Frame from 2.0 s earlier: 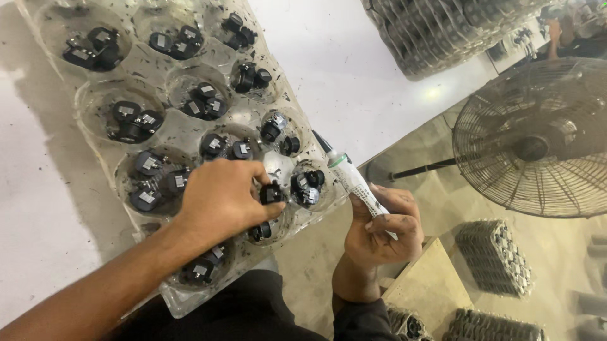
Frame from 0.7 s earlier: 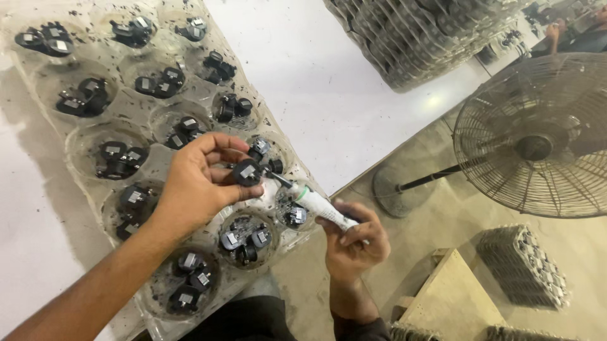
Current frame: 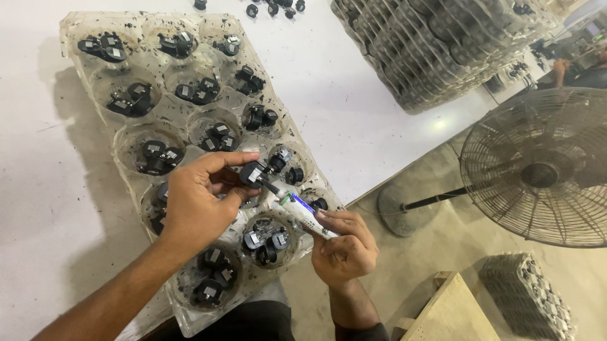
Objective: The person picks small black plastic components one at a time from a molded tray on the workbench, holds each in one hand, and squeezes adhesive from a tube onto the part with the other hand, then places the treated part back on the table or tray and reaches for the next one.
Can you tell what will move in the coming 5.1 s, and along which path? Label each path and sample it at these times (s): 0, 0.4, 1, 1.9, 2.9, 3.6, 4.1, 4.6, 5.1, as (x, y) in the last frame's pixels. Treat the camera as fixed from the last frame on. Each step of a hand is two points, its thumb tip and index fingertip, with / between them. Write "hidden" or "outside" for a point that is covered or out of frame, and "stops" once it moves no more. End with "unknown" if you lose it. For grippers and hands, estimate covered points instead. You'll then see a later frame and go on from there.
white adhesive tube: (302, 210) (303, 215) (304, 213) (304, 215) (298, 223) (369, 230) (375, 233) (380, 240) (383, 231)
small black plastic component: (253, 173) (254, 179) (252, 179) (258, 194) (247, 197) (290, 213) (294, 212) (299, 211) (304, 210)
small black plastic component: (320, 205) (320, 205) (320, 205) (320, 205) (320, 205) (320, 205) (320, 205) (321, 191) (323, 178)
left hand: (247, 189)/(256, 158) (248, 195)/(259, 165) (254, 197)/(256, 167) (253, 200)/(265, 184) (228, 194)/(261, 192) (291, 232)/(281, 210) (294, 213)/(294, 210) (313, 209)/(314, 211) (321, 194)/(321, 177)
right hand: (311, 220)/(333, 247) (315, 221)/(336, 251) (312, 220)/(334, 249) (319, 222)/(336, 251) (313, 230)/(330, 256) (366, 233)/(386, 262) (371, 238)/(389, 267) (376, 245)/(391, 274) (381, 242)/(398, 261)

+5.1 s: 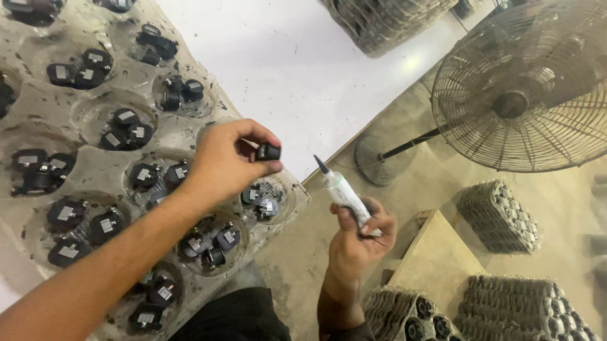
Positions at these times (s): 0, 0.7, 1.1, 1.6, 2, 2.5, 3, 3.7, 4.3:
white adhesive tube: (347, 198) (270, 163) (261, 176) (259, 185) (258, 189) (263, 185) (261, 191) (324, 196) (355, 201)
small black plastic component: (268, 152) (199, 128) (191, 139) (192, 147) (192, 149) (205, 157) (204, 168) (232, 164) hidden
left hand: (275, 169)/(271, 148) (209, 146)/(211, 111) (195, 156)/(200, 117) (200, 166)/(204, 127) (201, 168)/(203, 129) (209, 168)/(212, 142) (202, 172)/(217, 155) (238, 180)/(238, 152) (291, 197)/(269, 185)
right hand: (346, 210)/(367, 226) (278, 174)/(301, 195) (274, 184)/(296, 210) (277, 198)/(293, 221) (275, 202)/(291, 223) (274, 192)/(292, 220) (275, 198)/(291, 223) (319, 199)/(344, 228) (350, 206)/(365, 235)

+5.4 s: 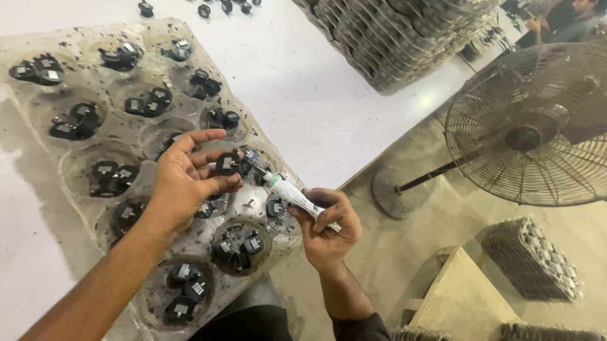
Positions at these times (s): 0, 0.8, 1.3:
white adhesive tube: (297, 198) (270, 206) (271, 208)
small black plastic component: (229, 164) (215, 170) (214, 174)
left hand: (232, 178)/(223, 140) (214, 185)/(221, 155) (216, 190)/(220, 157)
right hand: (293, 207)/(318, 223) (283, 215)/(302, 239) (283, 216)/(301, 239)

